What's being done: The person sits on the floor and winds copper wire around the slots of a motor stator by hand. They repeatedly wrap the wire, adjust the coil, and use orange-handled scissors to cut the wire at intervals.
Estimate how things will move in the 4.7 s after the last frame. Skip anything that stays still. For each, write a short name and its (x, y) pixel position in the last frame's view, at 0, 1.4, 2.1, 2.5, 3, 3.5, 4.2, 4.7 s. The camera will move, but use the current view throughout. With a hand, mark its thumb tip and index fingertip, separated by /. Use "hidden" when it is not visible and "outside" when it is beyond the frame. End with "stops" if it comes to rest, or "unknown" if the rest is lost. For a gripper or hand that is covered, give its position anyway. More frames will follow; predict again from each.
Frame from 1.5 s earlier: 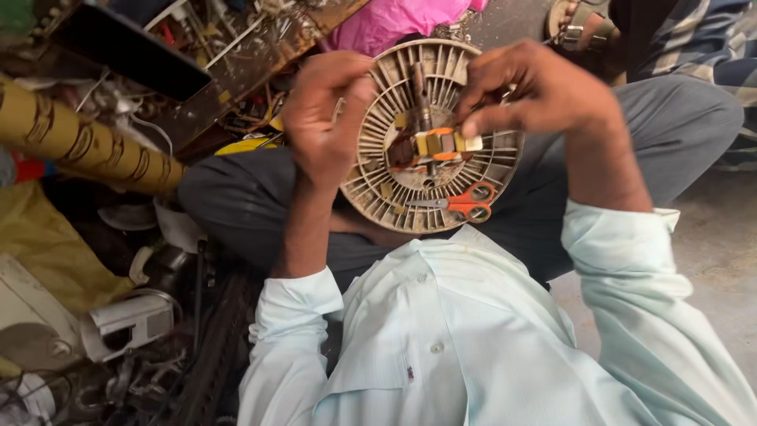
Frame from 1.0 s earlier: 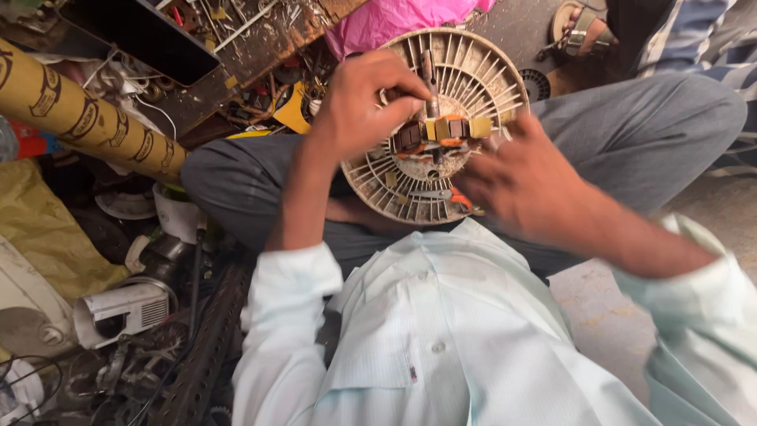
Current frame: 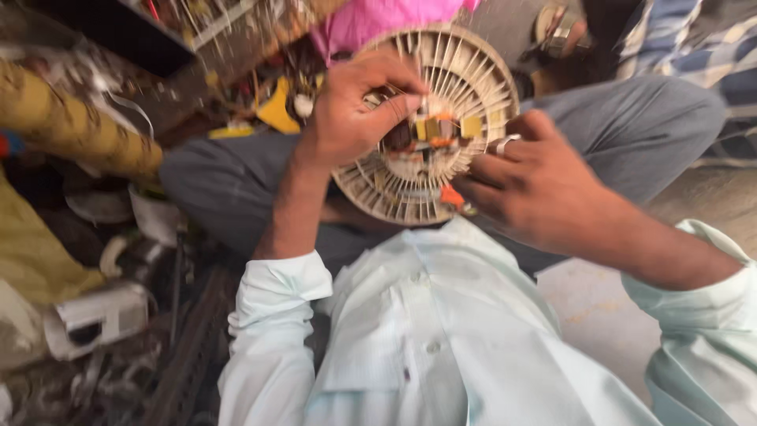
thin copper wire: (441, 160) (433, 108) (440, 162) (446, 33) (435, 60) (455, 80) (455, 28) (455, 46)
left hand: (417, 106)/(420, 94) (427, 99)/(425, 84) (429, 101)/(436, 84) (454, 73)/(436, 66) (433, 112)/(430, 108) (440, 159)/(451, 143) (474, 69)/(452, 58) (452, 116)/(453, 94)
right hand: (478, 194)/(453, 174) (464, 114)/(459, 110) (463, 192)/(450, 183) (434, 67)/(430, 48) (439, 60)/(444, 52) (463, 84)/(471, 68) (461, 34)/(465, 29) (456, 42)/(461, 30)

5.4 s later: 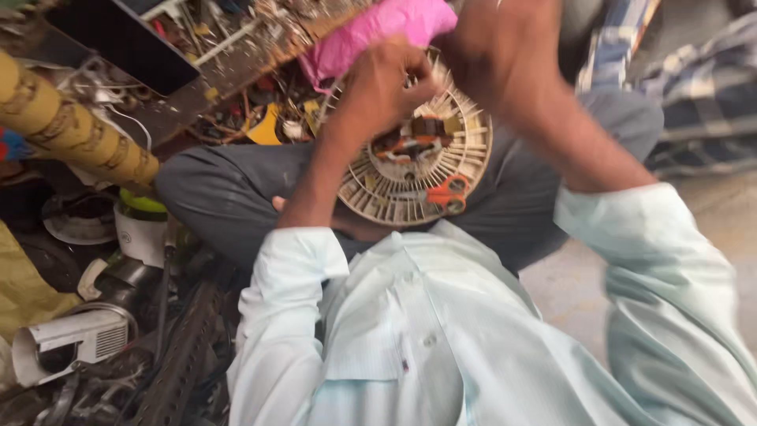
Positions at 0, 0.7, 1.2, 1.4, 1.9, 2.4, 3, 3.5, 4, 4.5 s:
thin copper wire: (435, 65) (429, 159) (418, 127) (474, 126) (447, 176) (443, 95) (420, 64) (437, 36) (433, 39) (429, 34)
left hand: (432, 90)/(422, 87) (417, 90)/(419, 78) (415, 103)/(411, 93) (435, 154)/(436, 132) (403, 120)/(402, 110) (369, 171)/(361, 154) (370, 171)/(367, 152) (364, 170)/(364, 155) (363, 174)/(362, 153) (356, 167)/(357, 150)
right hand: (442, 53)/(449, 54) (459, 190)/(451, 180) (452, 125)/(450, 117) (487, 138)/(480, 133) (479, 194)/(458, 179) (447, 88)/(452, 79) (417, 50)/(420, 45) (440, 26)/(436, 25) stops

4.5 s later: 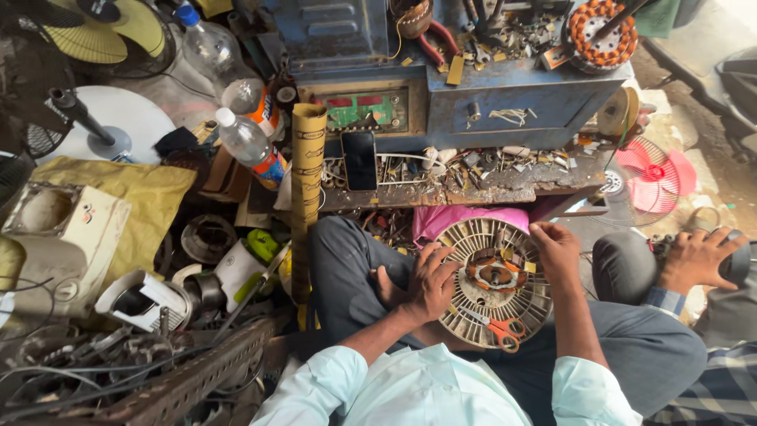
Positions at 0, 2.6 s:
thin copper wire: (526, 231) (522, 259)
left hand: (451, 276)/(458, 263) (513, 252)/(516, 249)
right hand: (534, 227)/(533, 227) (523, 287)/(532, 284)

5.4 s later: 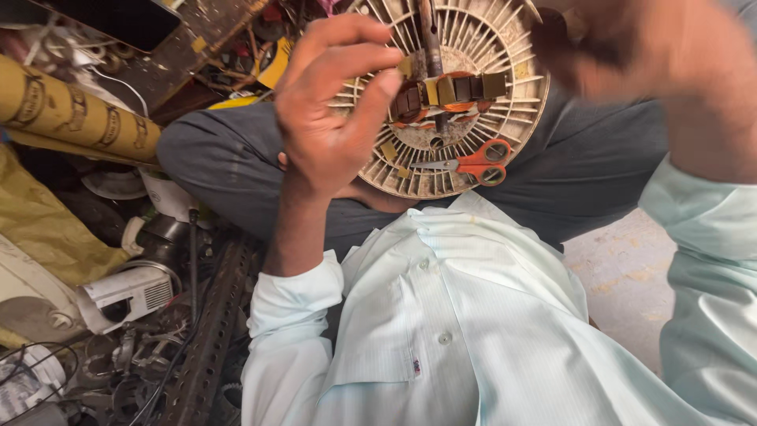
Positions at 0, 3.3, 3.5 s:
thin copper wire: (526, 53) outside (446, 42)
left hand: (396, 70)/(395, 49) outside (440, 30)/(447, 20)
right hand: (540, 67)/(493, 39) outside (475, 81)/(478, 71)

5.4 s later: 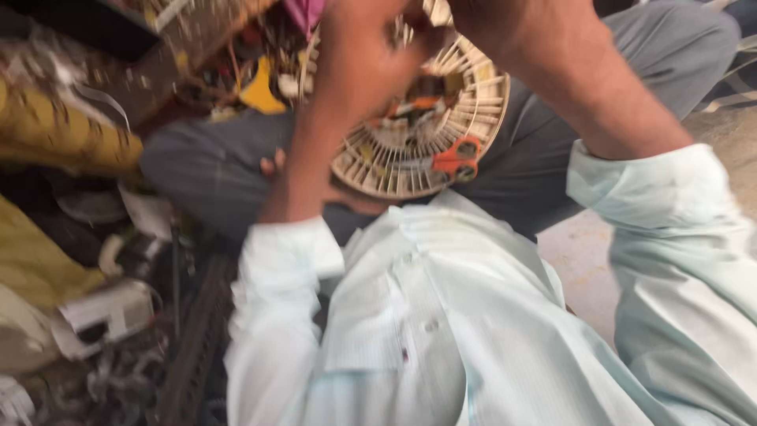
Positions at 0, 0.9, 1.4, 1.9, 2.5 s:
thin copper wire: (442, 26) (464, 137) (429, 90) (439, 24) (425, 85)
left hand: (437, 55)/(429, 39) (427, 114)/(435, 108) (426, 51)/(421, 45) (434, 52)/(425, 43) (431, 52)/(426, 32)
right hand: (448, 46)/(458, 34) (489, 165)/(475, 140) (452, 99)/(443, 85) (447, 17)/(455, 4) (460, 66)/(462, 61)

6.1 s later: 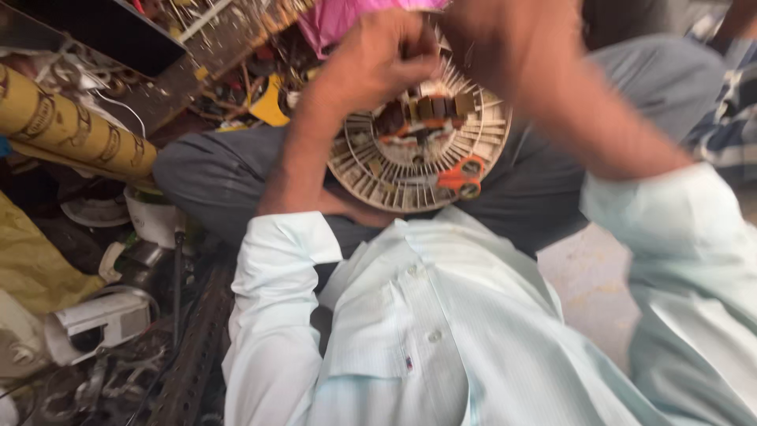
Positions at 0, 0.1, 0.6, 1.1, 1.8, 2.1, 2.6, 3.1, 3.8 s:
thin copper wire: (440, 35) (435, 132) (450, 17) (519, 124) (460, 141) (428, 22) (497, 63) (445, 55) (455, 39)
left hand: (434, 65)/(426, 56) (422, 64)/(426, 56) (453, 48)/(433, 36) (431, 125)/(436, 121) (410, 81)/(415, 72) (423, 88)/(429, 74) (408, 120)/(403, 99) (416, 120)/(417, 101) (418, 131)/(412, 108)
right hand: (452, 60)/(467, 51) (463, 153)/(467, 153) (466, 29)/(475, 13) (568, 141)/(560, 111) (514, 180)/(524, 184) (432, 17)/(442, 8) (539, 44)/(538, 32) (451, 30)/(458, 23) (472, 10)/(477, 2)

